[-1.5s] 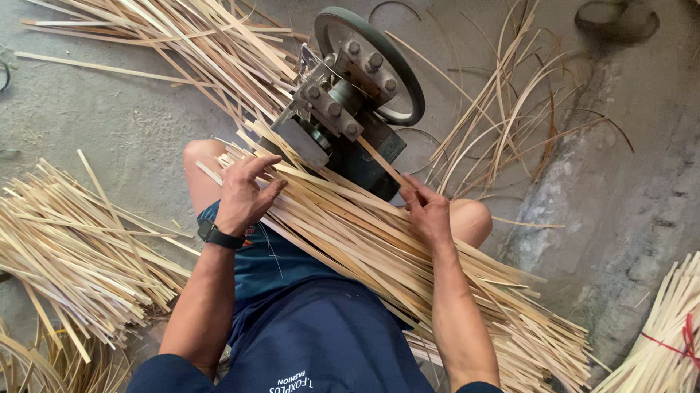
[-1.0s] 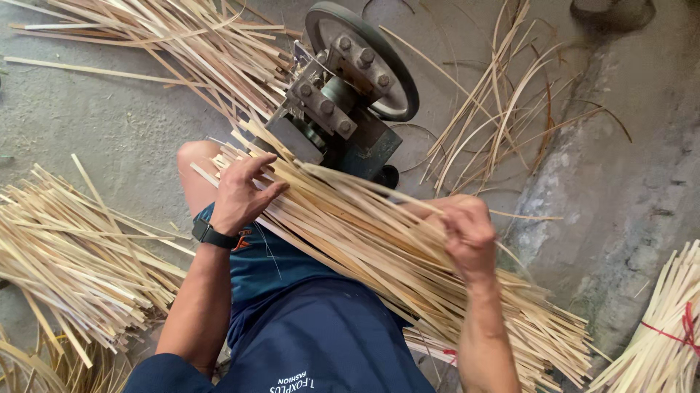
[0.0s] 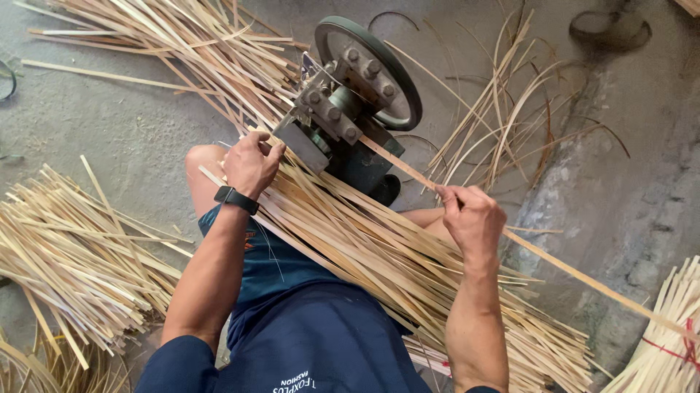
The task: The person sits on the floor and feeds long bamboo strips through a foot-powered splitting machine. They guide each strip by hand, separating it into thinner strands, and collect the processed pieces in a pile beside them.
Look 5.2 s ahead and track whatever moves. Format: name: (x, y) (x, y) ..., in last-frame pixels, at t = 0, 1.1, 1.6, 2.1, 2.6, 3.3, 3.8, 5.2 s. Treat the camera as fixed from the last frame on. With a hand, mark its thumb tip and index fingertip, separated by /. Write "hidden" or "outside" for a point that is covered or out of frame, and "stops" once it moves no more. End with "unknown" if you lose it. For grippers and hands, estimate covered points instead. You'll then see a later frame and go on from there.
thin bamboo strip: hidden (434, 226) (423, 209) (386, 172) hidden hidden hidden hidden
brown-edged bamboo strip: hidden hidden (320, 191) (295, 190) hidden hidden hidden hidden
thin bamboo strip: hidden hidden hidden hidden hidden (437, 237) (508, 264) hidden
left hand: (283, 146)/(267, 138) (275, 144)/(261, 137) (239, 138)/(248, 146) (203, 133)/(212, 130) (221, 145)/(214, 139) (268, 162)/(233, 144) (273, 173)/(246, 153) (268, 151)/(256, 140)
right hand: (442, 193)/(438, 193) (440, 231)/(439, 226) (413, 208)/(416, 193) (402, 200)/(403, 192) (399, 227)/(402, 220) (430, 243)/(433, 236) (472, 245)/(482, 234) (466, 230)/(461, 225)

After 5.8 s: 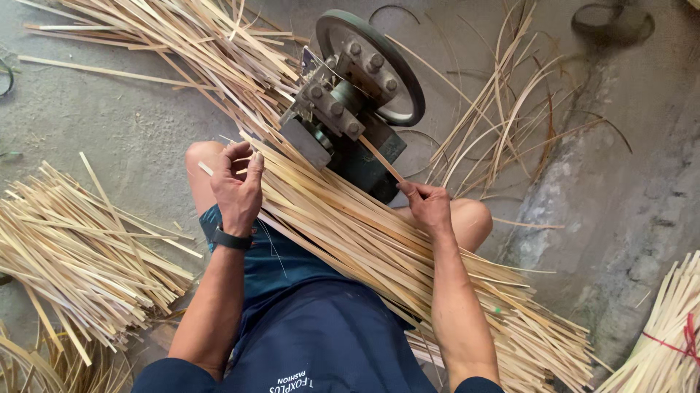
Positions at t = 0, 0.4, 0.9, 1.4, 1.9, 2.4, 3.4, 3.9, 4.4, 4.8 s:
thin bamboo strip: hidden (472, 255) (499, 249) (384, 167) hidden hidden hidden hidden hidden hidden
thin bamboo strip: hidden hidden hidden hidden (413, 210) (491, 236) (356, 141) (234, 74) (212, 33) hidden
left hand: (259, 156)/(249, 146) (267, 154)/(257, 144) (278, 155)/(267, 143) (277, 158)/(266, 147) (273, 161)/(263, 150) (288, 162)/(279, 150) (286, 46)/(297, 56) (214, 54)/(223, 57) (206, 60)/(200, 64) (240, 112)/(228, 102)
right hand: (401, 184)/(399, 185) (413, 225)/(414, 220) (487, 246)/(490, 235) (415, 196)/(415, 191) (393, 205)/(393, 199) (446, 211)/(451, 203) (398, 204)/(396, 203) (388, 219)/(385, 202) (393, 215)/(391, 211) (490, 189)/(500, 184)

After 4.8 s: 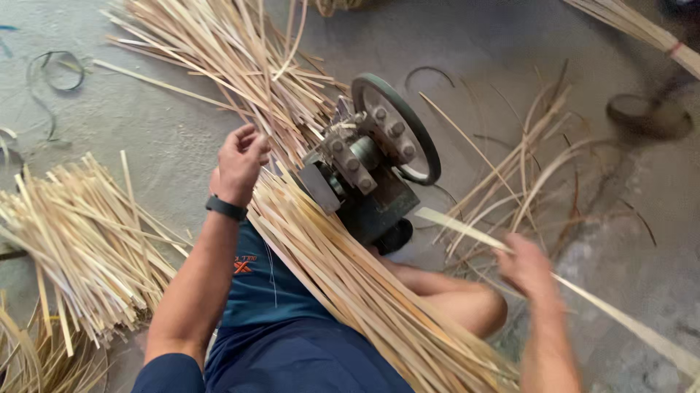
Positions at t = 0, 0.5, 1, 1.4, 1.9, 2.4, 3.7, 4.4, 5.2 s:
thin bamboo strip: (552, 276) (506, 325) (389, 199) hidden hidden hidden hidden hidden hidden
thin bamboo strip: hidden hidden hidden hidden (491, 297) (388, 200) hidden hidden hidden
thin bamboo strip: hidden hidden hidden hidden hidden hidden (436, 293) (392, 209) hidden
left hand: (262, 137)/(253, 126) (279, 170)/(269, 151) (275, 176)/(266, 156) (279, 173)/(269, 154) (280, 165)/(270, 148) (294, 141)/(288, 124) (282, 199)/(279, 178) (280, 195)/(278, 174) (291, 185)/(288, 166)
right hand: (495, 251)/(507, 247) (436, 255)/(442, 247) (404, 222)/(403, 218) (374, 251)/(376, 244) (477, 288)/(483, 277) (410, 231)/(409, 225) (438, 296)/(442, 292) (415, 244)/(418, 235) (382, 281)/(388, 272)

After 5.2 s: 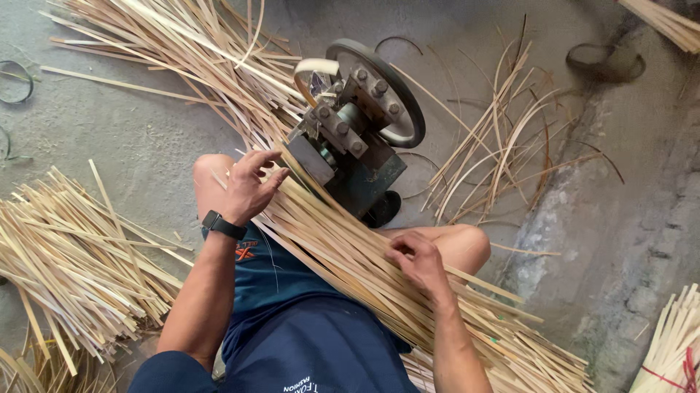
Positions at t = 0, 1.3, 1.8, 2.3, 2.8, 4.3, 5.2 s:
thin bamboo strip: hidden hidden hidden (502, 273) (387, 182) hidden hidden
thin bamboo strip: hidden hidden hidden hidden hidden (480, 248) (300, 99)
left hand: (286, 172)/(280, 153) (262, 116)/(259, 115) (259, 146)/(255, 142) (271, 153)/(267, 147) (273, 135)/(267, 127) (275, 83)/(270, 72) (293, 75)/(295, 81)
right hand: (388, 253)/(392, 244) (418, 217)/(420, 213) (392, 230)/(394, 223) (463, 247)/(469, 237) (408, 209)/(409, 200) (463, 234)/(462, 229) (400, 204)/(402, 198)

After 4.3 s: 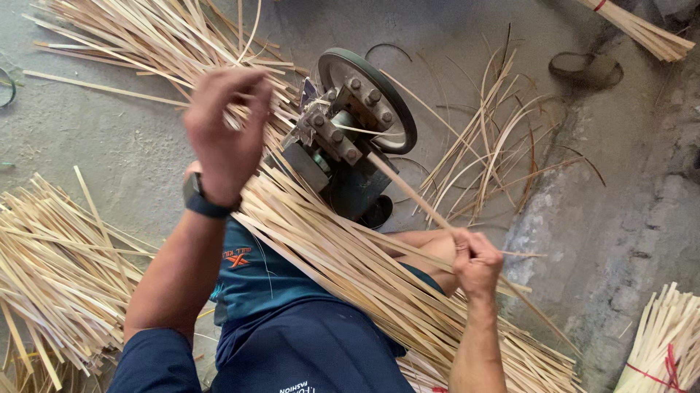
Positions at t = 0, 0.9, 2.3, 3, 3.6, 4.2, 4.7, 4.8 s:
thin bamboo strip: (470, 246) (291, 101) hidden hidden hidden hidden hidden hidden
thin bamboo strip: hidden hidden hidden (470, 256) (382, 194) hidden hidden hidden
thin bamboo strip: hidden hidden hidden hidden hidden (498, 269) (476, 269) (411, 215)
left hand: (267, 86)/(262, 74) (283, 77)/(286, 83) (232, 97)/(232, 74) (351, 241)/(345, 233) (300, 213)/(296, 217) (288, 199)/(284, 195) (261, 159)/(257, 155) (267, 147)/(264, 141)
right hand: (454, 232)/(453, 227) (393, 204)/(394, 198) (388, 244)/(389, 232) (461, 247)/(464, 243) (409, 227)/(410, 235) (484, 260)/(486, 251) (486, 273)/(488, 268) (470, 264)/(469, 259)

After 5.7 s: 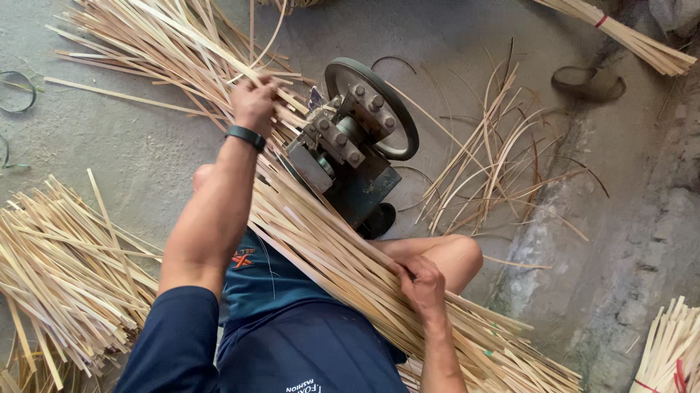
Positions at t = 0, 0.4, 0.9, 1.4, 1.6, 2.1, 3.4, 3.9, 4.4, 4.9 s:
thin bamboo strip: (246, 72) (219, 43) hidden hidden hidden hidden hidden hidden hidden hidden
thin bamboo strip: hidden hidden (492, 279) (397, 210) (388, 202) hidden hidden hidden hidden hidden
thin bamboo strip: hidden hidden hidden hidden hidden hidden (450, 278) (499, 289) (386, 198) hidden
left hand: (272, 79)/(270, 74) (221, 61)/(220, 50) (294, 23)/outside (344, 57)/(337, 21) (269, 69)/(247, 55) (271, 100)/(261, 95) (370, 1)/(371, 11) (354, 75)/(353, 37) (274, 100)/(276, 105) (275, 104)/(273, 101)
right hand: (392, 266)/(395, 259) (402, 276)/(405, 271) (505, 285)/(505, 281) (437, 249)/(438, 247) (424, 241)/(423, 241) (423, 266)/(425, 258) (449, 277)/(451, 270) (464, 265)/(469, 258) (417, 233)/(415, 231) (418, 260)/(420, 254)

